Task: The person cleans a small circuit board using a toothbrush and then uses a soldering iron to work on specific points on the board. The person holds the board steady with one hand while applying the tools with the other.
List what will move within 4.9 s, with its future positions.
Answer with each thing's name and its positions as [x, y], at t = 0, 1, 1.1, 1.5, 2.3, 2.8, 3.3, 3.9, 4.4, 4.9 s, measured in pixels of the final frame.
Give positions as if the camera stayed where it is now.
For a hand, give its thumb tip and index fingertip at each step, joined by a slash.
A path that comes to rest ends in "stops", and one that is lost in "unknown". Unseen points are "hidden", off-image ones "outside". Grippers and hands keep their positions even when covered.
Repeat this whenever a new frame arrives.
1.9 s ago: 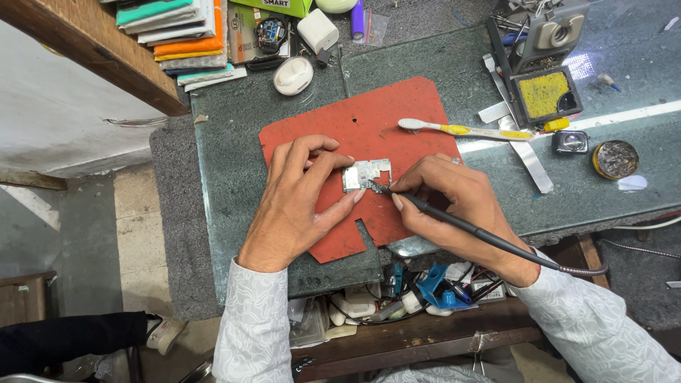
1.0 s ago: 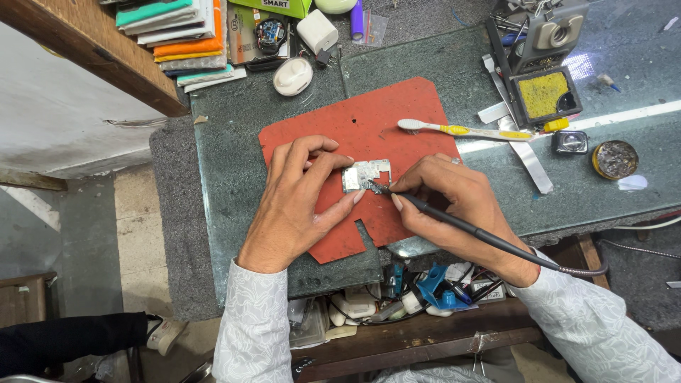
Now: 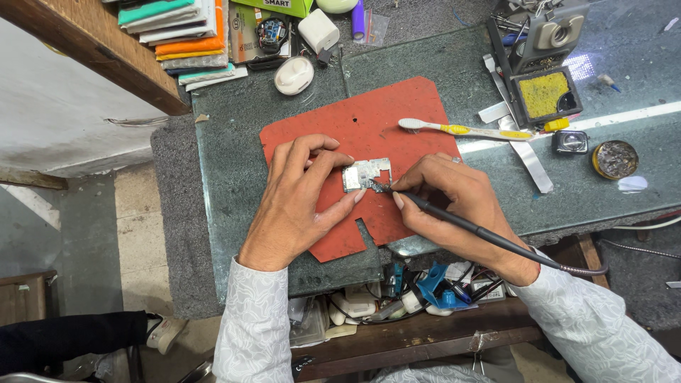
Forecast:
black corded soldering iron: [456, 220] [455, 219] [456, 219] [454, 220] [429, 239] [441, 235] stops
left hand: [359, 198]/[346, 165] [363, 201]/[346, 164] [363, 202]/[350, 163] [365, 202]/[350, 166] [363, 201]/[350, 166] [363, 200]/[350, 165] [364, 201]/[351, 165] [363, 199]/[350, 165] [363, 201]/[350, 163] [337, 174]/[342, 143]
right hand: [400, 202]/[402, 192] [400, 202]/[403, 191] [399, 201]/[402, 190] [398, 202]/[401, 191] [392, 217]/[391, 198] [398, 212]/[395, 193] stops

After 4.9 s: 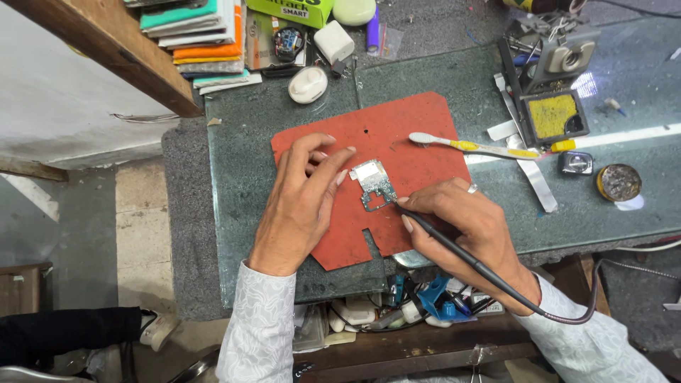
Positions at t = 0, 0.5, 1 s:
left hand: [345, 179]/[352, 150] [371, 214]/[357, 158] [370, 212]/[361, 159]

